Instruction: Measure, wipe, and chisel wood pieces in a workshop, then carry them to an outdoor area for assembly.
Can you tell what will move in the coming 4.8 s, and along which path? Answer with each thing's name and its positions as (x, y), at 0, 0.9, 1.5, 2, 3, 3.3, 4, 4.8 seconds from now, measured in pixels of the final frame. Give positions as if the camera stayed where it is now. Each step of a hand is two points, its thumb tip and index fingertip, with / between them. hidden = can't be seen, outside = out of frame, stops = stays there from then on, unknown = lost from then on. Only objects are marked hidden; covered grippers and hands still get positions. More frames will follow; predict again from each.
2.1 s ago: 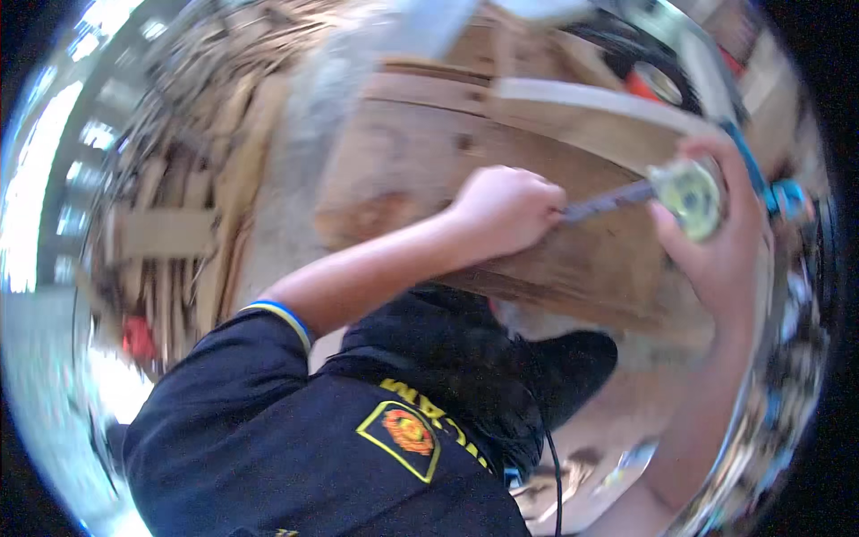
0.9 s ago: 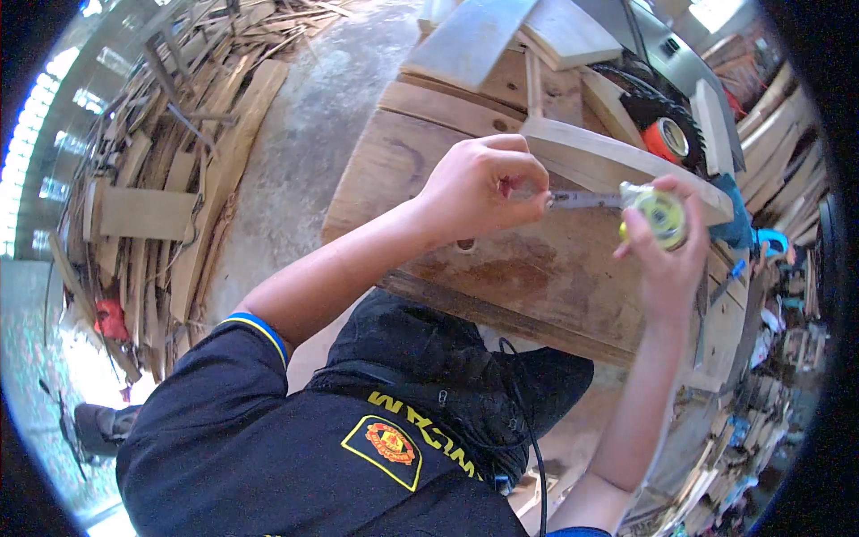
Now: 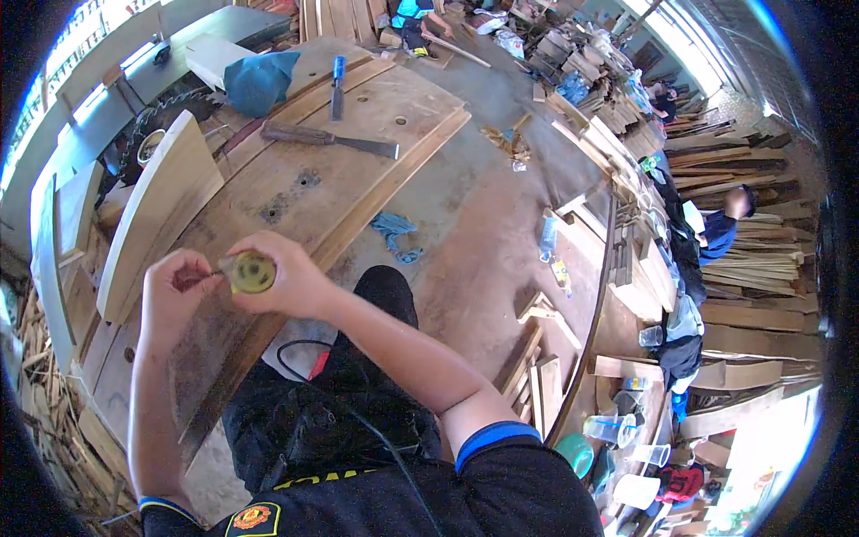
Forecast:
yellow-green tape measure: (250, 271) (237, 138) (236, 148) (234, 144) (238, 146) (243, 148) (236, 156) (242, 155)
left hand: (213, 280)/(207, 266) (185, 143)/(174, 137) (178, 151)/(169, 144) (176, 150)/(169, 143) (146, 177)/(140, 169) (132, 207)/(124, 198) (130, 207)/(123, 203) (126, 248)/(117, 241)
right hand: (239, 302)/(234, 254) (233, 148)/(240, 117) (226, 165)/(241, 131) (237, 157)/(244, 127) (234, 161)/(243, 127) (235, 164)/(244, 134) (228, 175)/(240, 134) (243, 163)/(264, 122)

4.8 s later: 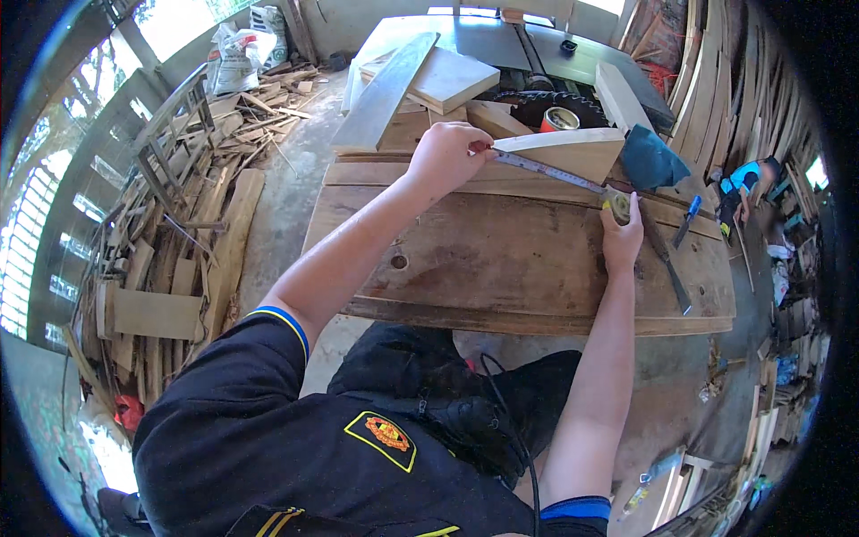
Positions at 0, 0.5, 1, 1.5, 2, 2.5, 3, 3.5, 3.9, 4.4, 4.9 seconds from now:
yellow-green tape measure: (617, 204) (618, 206) (610, 206) (609, 212) (605, 211) (603, 211) stops
left hand: (494, 156)/(490, 144) (493, 160)/(489, 152) (409, 198)/(407, 189) (429, 192)/(422, 188) (426, 201)/(418, 192) (420, 195)/(408, 190) (423, 191)/(413, 180) (420, 191)/(411, 183) (423, 189)/(414, 181) (428, 181)/(416, 170) (433, 188)/(423, 171)
right hand: (604, 205)/(633, 192) (603, 210)/(634, 191) (598, 215)/(632, 192) (591, 224)/(627, 198) (587, 233)/(623, 209) (586, 221)/(619, 197) (582, 214)/(614, 195) (584, 215)/(612, 193) (586, 214)/(611, 196) (588, 211)/(614, 192) (598, 212)/(619, 196)

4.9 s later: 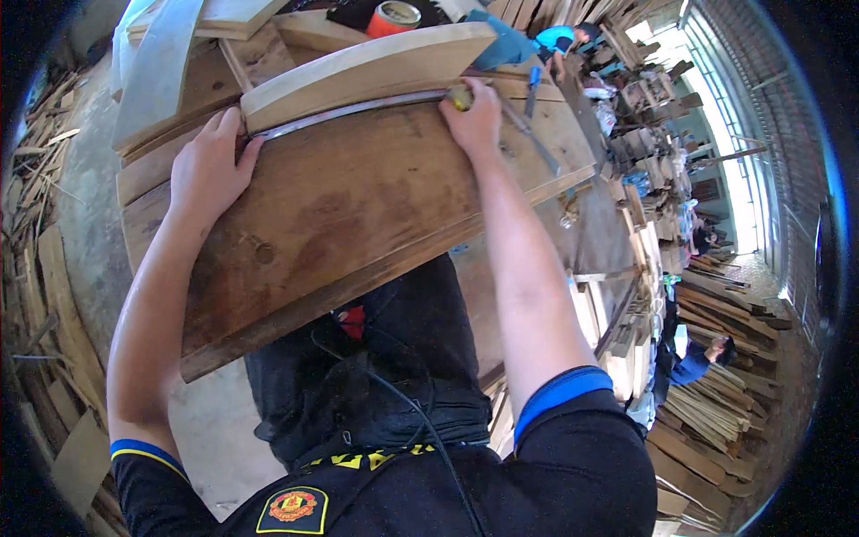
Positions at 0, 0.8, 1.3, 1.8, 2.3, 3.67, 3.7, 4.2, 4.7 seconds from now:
yellow-green tape measure: (460, 97) (460, 96) (469, 88) (485, 87) (495, 81) (494, 79) (494, 78) (493, 74) (485, 73)
left hand: (253, 140)/(234, 123) (246, 140)/(226, 140) (232, 138)/(215, 143) (253, 135)/(238, 133) (251, 123)/(237, 121) (413, 47)/(395, 40) (417, 46)/(399, 39) (472, 41)/(458, 29) (433, 78)/(433, 67)
right hand: (444, 101)/(464, 81) (437, 104)/(461, 82) (447, 86)/(487, 69) (456, 80)/(487, 69) (464, 74)/(493, 66) (464, 78)/(498, 63) (465, 77)/(499, 62) (466, 79)/(494, 62) (465, 77)/(485, 62)

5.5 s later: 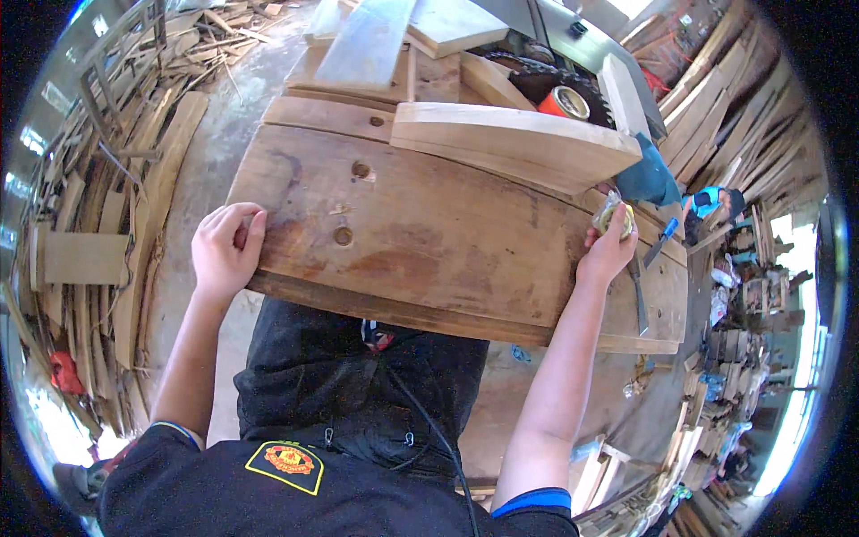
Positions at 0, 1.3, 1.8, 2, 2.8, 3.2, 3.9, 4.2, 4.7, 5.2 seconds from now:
yellow-green tape measure: (612, 217) (604, 185) stops
teal wiping cloth: (648, 176) (700, 228) (630, 323) (605, 318) (444, 276) (533, 278) (459, 262) (497, 266) (551, 281) (494, 288)
tapered wooden board with slot: (523, 145) (523, 145) (514, 173) (495, 246) (489, 265) (440, 269) (496, 261) (499, 254) (459, 257) (511, 240)
left hand: (259, 212)/(257, 213) (443, 187)/(451, 131) (475, 187)/(433, 141) (448, 249)/(405, 223) (363, 301)/(360, 235) (368, 305)/(364, 243) (350, 293)/(342, 238) (347, 290)/(337, 233) (354, 294)/(345, 235) (379, 317)/(372, 279)
right hand: (622, 204)/(617, 207) (737, 253)/(730, 240) (660, 360)/(672, 336) (643, 327)/(672, 323) (384, 308)/(362, 277) (455, 246)/(451, 208) (360, 300)/(362, 253) (393, 291)/(393, 255) (508, 293)/(513, 272) (452, 275)/(476, 274)

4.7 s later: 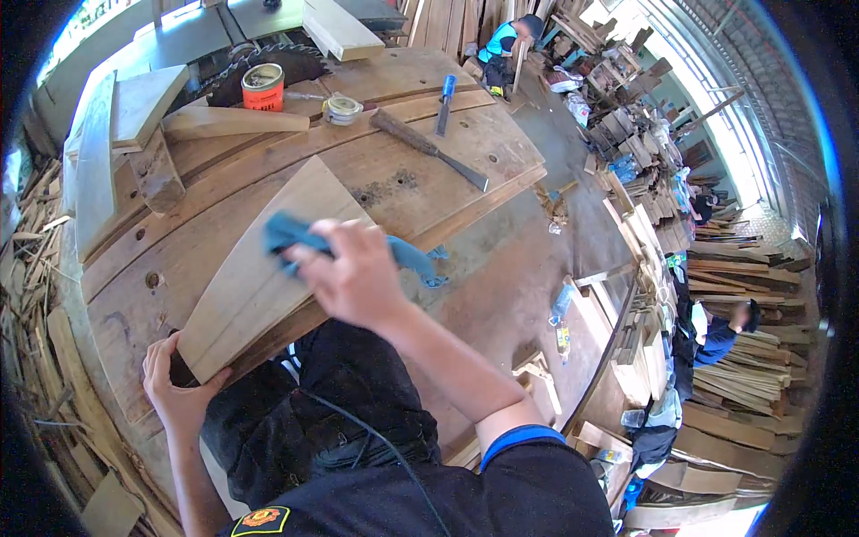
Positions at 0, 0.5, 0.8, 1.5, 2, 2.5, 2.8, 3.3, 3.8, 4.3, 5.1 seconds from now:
teal wiping cloth: (306, 239) (213, 306) (259, 186) (301, 218) (255, 252) (253, 221) (286, 195) (277, 209) (331, 163) (349, 181) (288, 187)
tapered wooden board with slot: (262, 275) (278, 230) (247, 264) (231, 285) (257, 216) (240, 234) (237, 252) (239, 236) (218, 262) (256, 278) (237, 308)
left hand: (222, 369)/(179, 336) (228, 376)/(216, 350) (233, 388)/(232, 369) (166, 373)/(189, 359) (207, 351)/(196, 324) (199, 349)/(193, 327) (199, 348)/(197, 328) (193, 346)/(192, 328) (215, 352)/(211, 337) (232, 369)/(214, 324) (229, 354)/(209, 323)
right hand: (306, 271)/(294, 254) (221, 311)/(234, 295) (247, 233)/(247, 208) (247, 190)/(256, 185) (179, 262)/(190, 244) (205, 253)/(207, 237) (243, 200)/(238, 192) (257, 264)/(241, 254) (311, 180)/(297, 158) (349, 147)/(338, 145) (273, 209)/(251, 194)

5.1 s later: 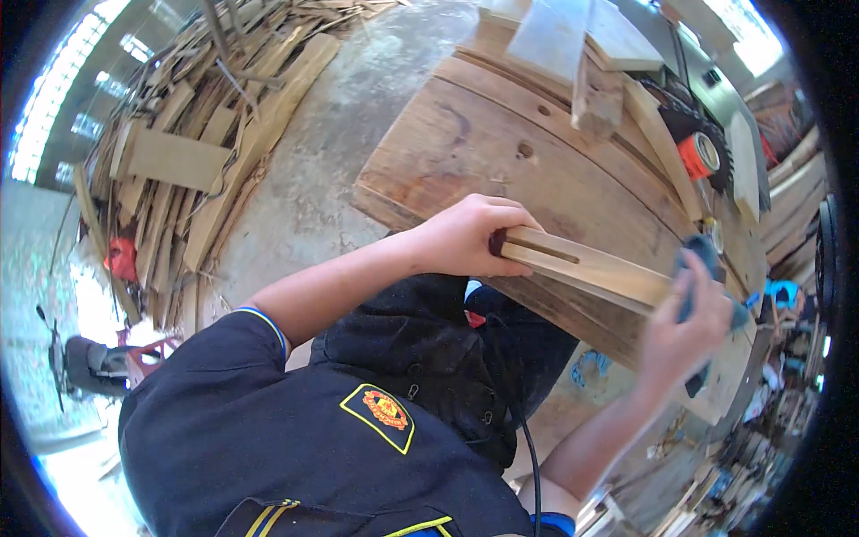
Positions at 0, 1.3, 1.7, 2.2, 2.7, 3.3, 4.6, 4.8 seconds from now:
teal wiping cloth: (702, 275) (538, 227) (667, 253) (680, 321) (672, 278) (670, 284) stops
tapered wooden board with slot: (591, 273) (608, 273) (599, 254) (597, 234) outside (586, 7) stops
pale wooden board: (745, 165) (745, 165) (745, 165) (745, 165) (745, 165) (745, 165) (761, 219) (683, 251)
left hand: (520, 271)/(537, 237) (517, 197)/(537, 193) (516, 216)/(534, 251) (458, 203)/(507, 218) outside (561, 130)/(574, 116) (448, 202)/(461, 187) (471, 186)/(476, 154)
right hand: (680, 267)/(681, 241) (496, 287)/(504, 281) (622, 286)/(635, 276) (681, 296)/(693, 280) (679, 299)/(687, 290) (683, 307)/(695, 297) (749, 323)/(744, 310) (678, 393)/(677, 373)

